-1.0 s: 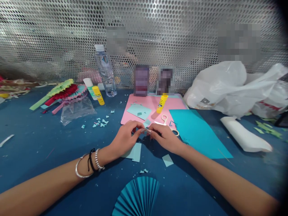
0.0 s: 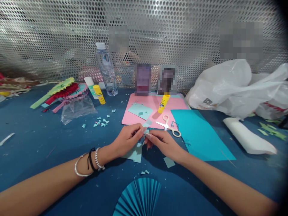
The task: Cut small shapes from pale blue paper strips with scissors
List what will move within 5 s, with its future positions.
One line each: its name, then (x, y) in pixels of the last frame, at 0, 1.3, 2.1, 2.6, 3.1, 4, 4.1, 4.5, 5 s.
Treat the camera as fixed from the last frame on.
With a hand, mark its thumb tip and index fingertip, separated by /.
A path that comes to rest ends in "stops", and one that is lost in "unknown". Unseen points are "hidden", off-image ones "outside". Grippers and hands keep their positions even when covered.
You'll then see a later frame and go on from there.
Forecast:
left hand: (145, 130)/(143, 139) (149, 137)/(145, 147) (147, 132)/(143, 146) (147, 135)/(143, 144) (148, 134)/(145, 145) (146, 135)/(146, 139) (146, 136)/(145, 139) (147, 135)/(145, 140) (146, 133)/(144, 140)
right hand: (148, 135)/(146, 145) (148, 137)/(150, 144) (149, 135)/(151, 143) (146, 140)/(149, 146) (151, 136)/(150, 149) (153, 134)/(149, 135) stops

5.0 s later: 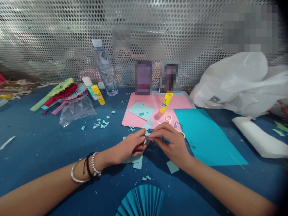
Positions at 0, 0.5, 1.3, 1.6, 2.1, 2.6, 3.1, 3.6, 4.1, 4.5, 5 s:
left hand: (147, 136)/(145, 144) (147, 133)/(148, 139) (148, 132)/(149, 138) (147, 133)/(148, 139) (148, 135)/(149, 142) (150, 137)/(154, 137) (151, 135)/(151, 142) (151, 136)/(153, 142) (151, 137)/(151, 144) (149, 140)/(148, 146) (152, 141)/(152, 146)
right hand: (153, 136)/(149, 137) (155, 134)/(151, 134) (155, 133)/(152, 134) (154, 133)/(151, 134) (152, 133)/(149, 132) (151, 132)/(151, 133) (154, 129)/(152, 134) (152, 133)/(152, 135) (155, 129)/(155, 137) (150, 133)/(155, 139) (152, 132)/(157, 143)

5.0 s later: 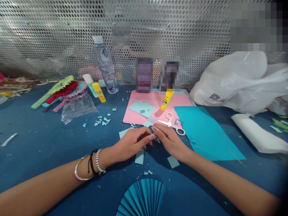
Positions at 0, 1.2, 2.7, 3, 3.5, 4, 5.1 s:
small folded pale blue paper piece: (153, 135) (153, 139) (154, 137) (153, 139) (150, 136) (154, 129) (138, 115)
cream-handled scissors: (171, 125) (171, 125) (171, 125) (171, 125) (171, 125) (173, 126) (156, 129)
left hand: (154, 137)/(153, 142) (151, 141)/(145, 144) (155, 139)/(152, 151) (155, 141)/(152, 153) (152, 135)/(152, 149) (151, 130)/(156, 133) (137, 115)/(140, 117)
right hand: (154, 129)/(159, 139) (152, 133)/(157, 146) (152, 133)/(155, 144) (151, 133)/(154, 145) (183, 125)/(171, 118) (183, 127)/(173, 124) (153, 140)/(153, 134)

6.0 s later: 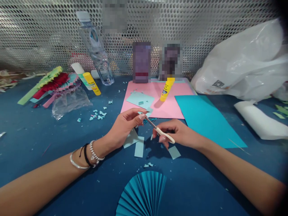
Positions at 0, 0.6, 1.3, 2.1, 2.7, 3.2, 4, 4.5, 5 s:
small folded pale blue paper piece: (142, 113) (141, 108) (149, 125) (152, 126) (151, 128) stops
cream-handled scissors: (158, 129) (162, 126) (164, 118) (164, 119) (161, 129) (161, 128) (164, 124) stops
left hand: (145, 116)/(147, 113) (135, 106)/(141, 111) (149, 125)/(149, 136) (153, 132)/(153, 134) (150, 131)/(151, 132) (152, 135)/(152, 131) (150, 132)/(152, 133) (151, 133)/(151, 134) (152, 137)/(146, 136)
right hand: (157, 141)/(155, 140) (160, 133)/(158, 135) (154, 126)/(156, 122) (155, 126)/(158, 123) (155, 130)/(157, 125) (157, 129)/(157, 124) (156, 129)/(159, 125) (156, 128)/(159, 124) (153, 131)/(158, 124)

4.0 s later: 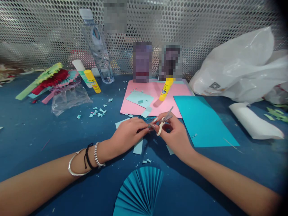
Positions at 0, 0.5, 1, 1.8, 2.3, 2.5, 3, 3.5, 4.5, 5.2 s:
small folded pale blue paper piece: (150, 126) (150, 126) (149, 127) (143, 114) (140, 110) (141, 112) (143, 112) (146, 115) (147, 116) (148, 116)
cream-handled scissors: (163, 121) (163, 121) (163, 120) (165, 116) (151, 129) (150, 130) (155, 130) (157, 133) (157, 133) (159, 131)
left hand: (149, 129)/(151, 131) (150, 131)/(150, 132) (151, 135)/(145, 134) (143, 115)/(146, 123) (138, 113)/(138, 125) (139, 115)/(139, 126) (141, 111)/(149, 111) (146, 115)/(149, 122) (147, 117)/(149, 124) (148, 117)/(148, 121)
right hand: (155, 126)/(158, 123) (154, 126)/(158, 122) (152, 128)/(156, 122) (155, 123)/(154, 118) (145, 141)/(146, 138) (146, 143)/(145, 139) (152, 145)/(148, 140) (154, 151)/(159, 146) (151, 140)/(163, 145) (151, 139)/(161, 146)

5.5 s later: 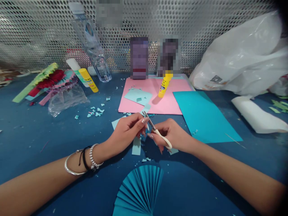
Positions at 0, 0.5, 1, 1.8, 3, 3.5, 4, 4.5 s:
small folded pale blue paper piece: (146, 120) (144, 117) (145, 117) (143, 115) (140, 112) (136, 115) (136, 112) (136, 112)
left hand: (147, 120)/(145, 130) (145, 118)/(145, 128) (145, 117)/(146, 129) (143, 117)/(143, 128) (140, 114)/(140, 125) (137, 114)/(137, 124) (137, 112)/(138, 122) (136, 111)/(139, 121)

